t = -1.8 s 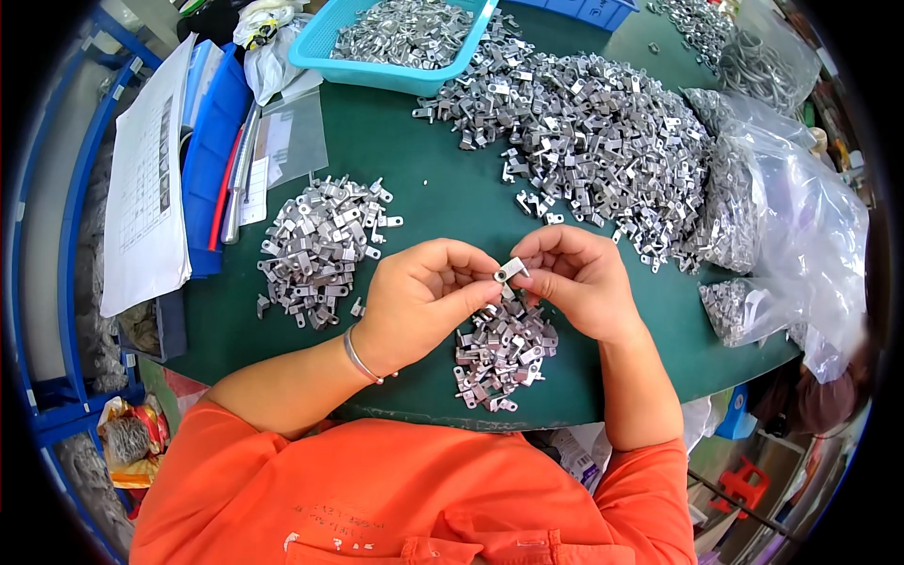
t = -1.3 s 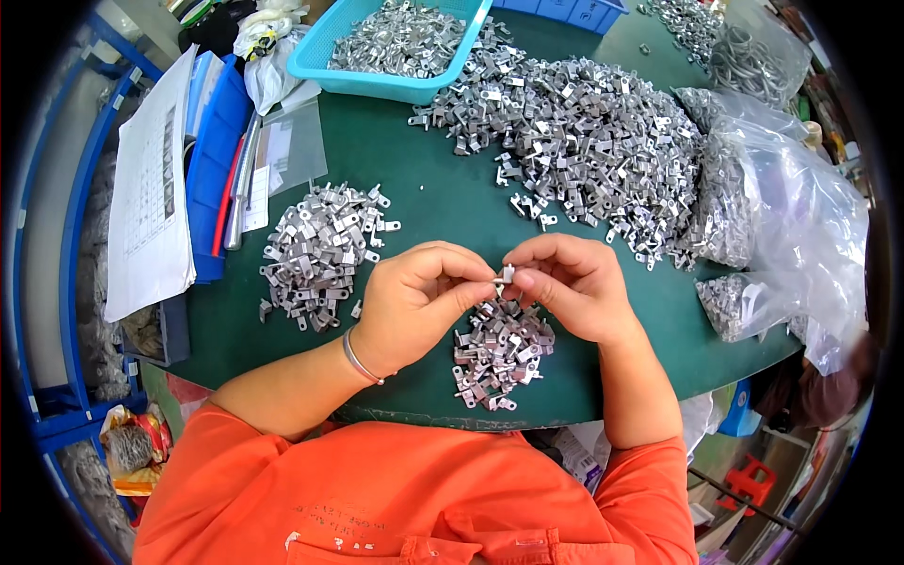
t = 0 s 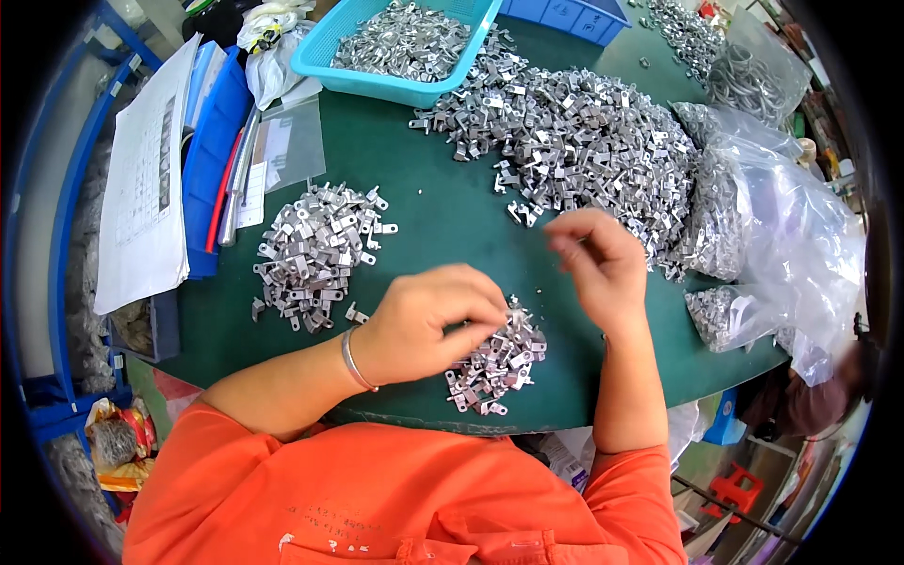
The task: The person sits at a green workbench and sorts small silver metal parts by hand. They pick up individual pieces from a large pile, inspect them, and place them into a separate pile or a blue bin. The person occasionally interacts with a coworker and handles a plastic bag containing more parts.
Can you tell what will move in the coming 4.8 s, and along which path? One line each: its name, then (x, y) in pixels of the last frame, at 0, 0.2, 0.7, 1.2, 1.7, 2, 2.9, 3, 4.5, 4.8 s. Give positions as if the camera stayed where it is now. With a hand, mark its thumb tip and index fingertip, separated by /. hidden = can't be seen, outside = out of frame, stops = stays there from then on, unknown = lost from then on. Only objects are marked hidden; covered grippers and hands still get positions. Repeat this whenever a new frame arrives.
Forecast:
small silver metal bracket: hidden hidden hidden (503, 247) (491, 269) hidden hidden hidden hidden hidden
small silver metal bracket: hidden hidden hidden (520, 214) (520, 214) (520, 214) (487, 262) (489, 264) hidden hidden
small silver metal bracket: hidden hidden hidden (501, 214) (501, 214) (501, 214) (501, 214) (501, 214) hidden (512, 232)
left hand: (493, 323)/(501, 317) (491, 348)/(499, 348) (487, 335)/(497, 334) (485, 288)/(484, 246) (480, 274)/(486, 255) (437, 243)/(446, 235) (472, 277)/(474, 248) (470, 277)/(473, 251) (455, 291)/(452, 287) (466, 285)/(469, 274)
right hand: (560, 241)/(554, 232) (537, 224)/(550, 218) (532, 220)/(542, 211) (516, 262)/(517, 242) (509, 276)/(509, 265) (533, 253)/(531, 244) (504, 270)/(512, 257) (508, 271)/(511, 251) (538, 204)/(529, 185) (529, 219)/(518, 222)

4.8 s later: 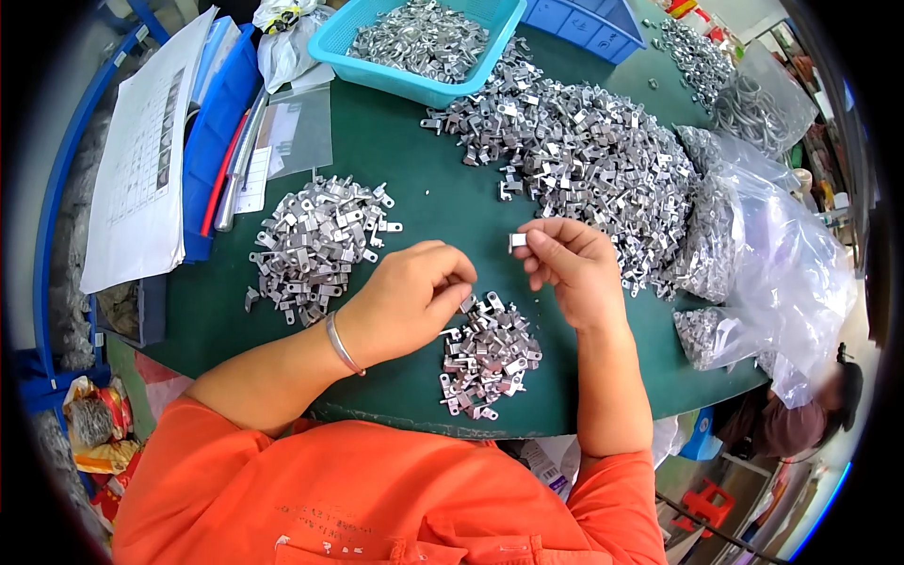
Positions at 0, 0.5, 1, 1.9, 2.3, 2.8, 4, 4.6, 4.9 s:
small silver metal bracket: (517, 242) (453, 229) hidden hidden hidden hidden hidden hidden hidden
small silver metal bracket: hidden hidden hidden hidden (494, 202) (482, 268) hidden hidden hidden
small silver metal bracket: hidden hidden hidden hidden hidden hidden hidden (500, 215) (471, 294)
left hand: (466, 290)/(470, 279) (426, 247)/(441, 237) (325, 189)/(334, 189) (461, 271)/(463, 261) (337, 181)/(339, 174) (452, 262)/(453, 235) (462, 254)/(463, 244) (386, 176)/(389, 163) (475, 275)/(477, 267)
right hand: (533, 230)/(521, 231) (555, 242)/(538, 224) (556, 224)/(547, 213) (499, 278)/(503, 275) (510, 207)/(507, 202) (505, 268)/(502, 259) (512, 270)/(509, 260) (502, 239)/(508, 218) (499, 288)/(484, 280)

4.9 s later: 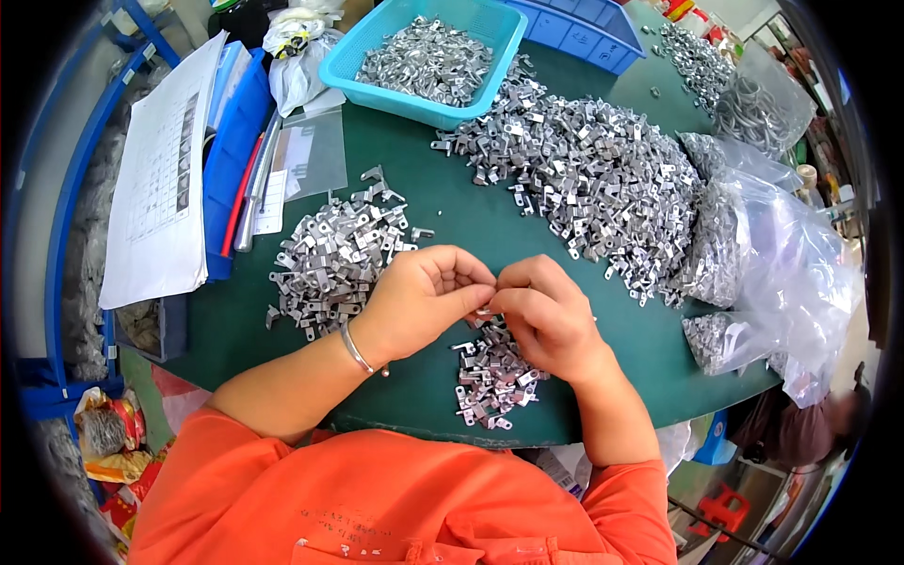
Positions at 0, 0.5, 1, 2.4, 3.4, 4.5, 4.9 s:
small silver metal bracket: hidden (531, 217) (493, 269) hidden hidden hidden hidden
small silver metal bracket: hidden hidden hidden (529, 250) (505, 319) hidden hidden
small silver metal bracket: hidden hidden hidden hidden hidden (519, 260) (507, 285)
left hand: (488, 291)/(489, 284) (483, 318)/(490, 307) (481, 276)/(484, 263) outside (495, 322)/(501, 308) (492, 301)/(489, 248) (493, 303)/(498, 275)
right hand: (511, 303)/(496, 296) (541, 228)/(536, 213) (524, 269)/(519, 255) (537, 262)/(530, 256) (536, 337)/(532, 327) (541, 272)/(544, 261) (530, 283)/(520, 275)

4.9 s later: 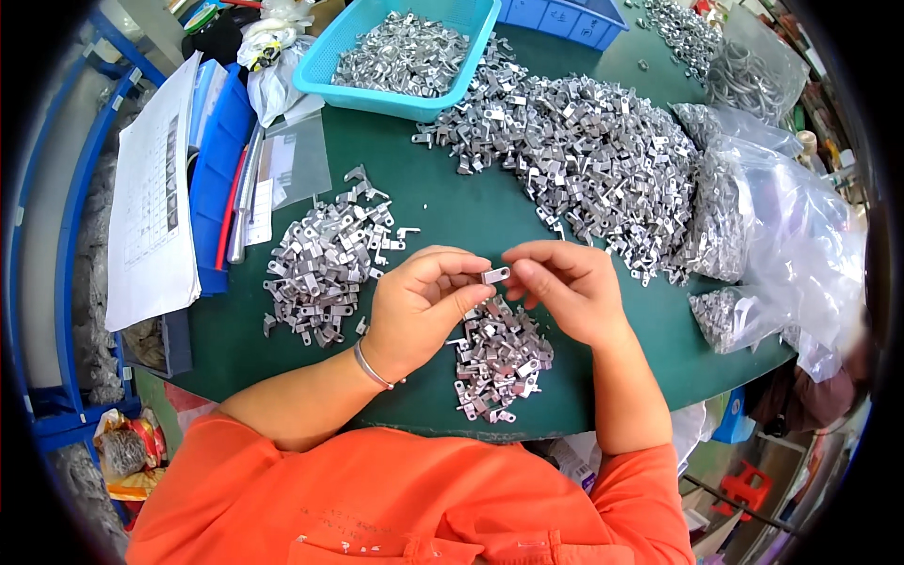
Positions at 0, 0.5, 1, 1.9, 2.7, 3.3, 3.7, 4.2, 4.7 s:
left hand: (483, 294)/(485, 264) (330, 197)/(333, 187) (350, 202)/(364, 177) (479, 323)/(494, 323) (473, 294)/(488, 273) (471, 286)/(478, 261) (473, 287)/(480, 261) (481, 296)/(483, 283) (489, 314)/(492, 286)
right hand: (519, 270)/(509, 262) (560, 227)/(563, 218) (547, 231)/(542, 217) (581, 239)/(576, 231) (552, 233)/(551, 222) (509, 288)/(504, 271) (508, 286)/(503, 269) (515, 276)/(498, 272) (518, 312)/(517, 301)

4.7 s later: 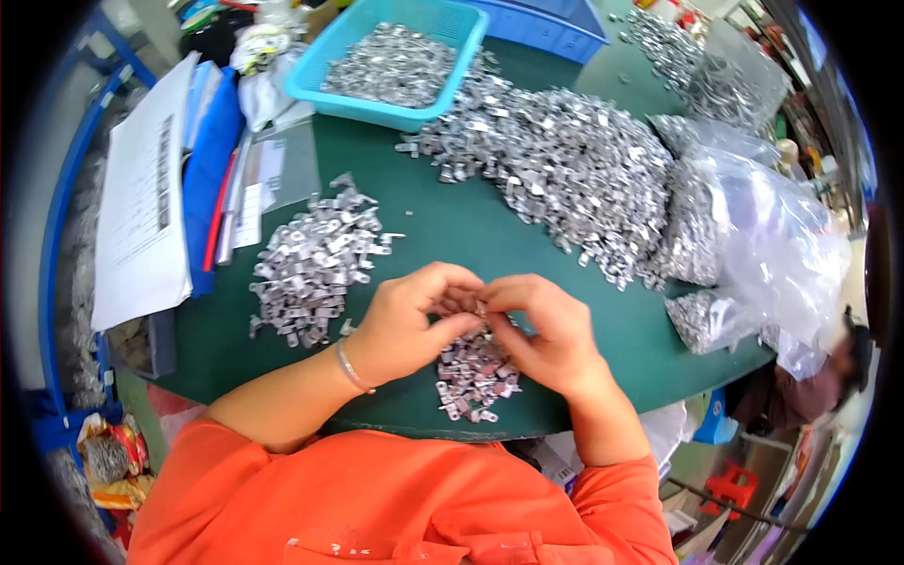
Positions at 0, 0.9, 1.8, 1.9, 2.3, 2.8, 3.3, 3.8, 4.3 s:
small silver metal bracket: hidden hidden (538, 209) (505, 238) (475, 277) (401, 209) hidden hidden hidden
small silver metal bracket: hidden hidden hidden hidden hidden hidden (498, 266) (472, 289) hidden
left hand: (471, 317)/(474, 289) (472, 310)/(473, 277) (476, 313)/(478, 293) (471, 302)/(469, 260) (456, 280)/(463, 266) (382, 238)/(390, 227) (442, 274)/(445, 253) (463, 303)/(463, 285) (335, 213)/(339, 206)
right hand: (499, 315)/(498, 304) (503, 296)/(507, 288) (545, 220)/(538, 205) (515, 250)/(511, 230) (493, 282)/(487, 271) (542, 251)/(546, 244) (507, 271)/(505, 254) (485, 310)/(478, 278) (550, 225)/(544, 214)

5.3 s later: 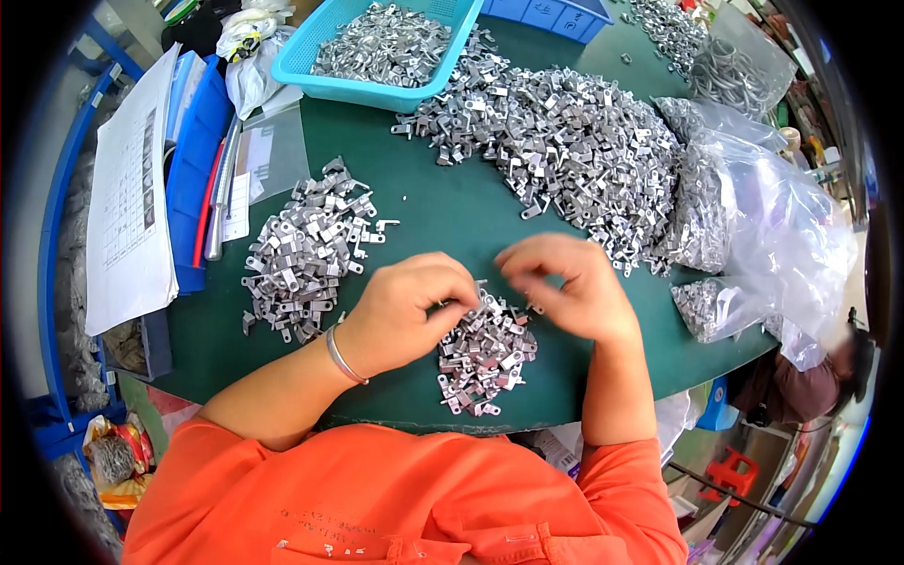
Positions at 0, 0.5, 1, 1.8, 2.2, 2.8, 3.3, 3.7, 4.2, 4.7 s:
small silver metal bracket: hidden (493, 250) (475, 274) hidden hidden hidden hidden hidden hidden hidden
small silver metal bracket: hidden hidden hidden (521, 219) (479, 275) hidden hidden hidden hidden hidden
small silver metal bracket: hidden hidden hidden hidden hidden (502, 229) (475, 291) hidden hidden hidden
small silver metal bracket: hidden hidden hidden hidden hidden hidden hidden (538, 207) (482, 271) (438, 221)
left hand: (463, 302)/(469, 302) (465, 281)/(469, 260) (464, 269)/(463, 262) (328, 185)/(336, 177) (469, 279)/(473, 266) (474, 293)/(474, 263) (468, 296)/(469, 279) (332, 198)/(336, 188) (464, 286)/(468, 263) (412, 246)/(418, 243)
right hand: (530, 270)/(518, 259) (502, 256)/(498, 245) (493, 269)/(489, 259) (533, 224)/(529, 226) (500, 286)/(495, 277) (519, 238)/(524, 231) (495, 293)/(496, 284) (545, 212)/(557, 220) (493, 277)/(499, 262) (564, 231)/(558, 219)

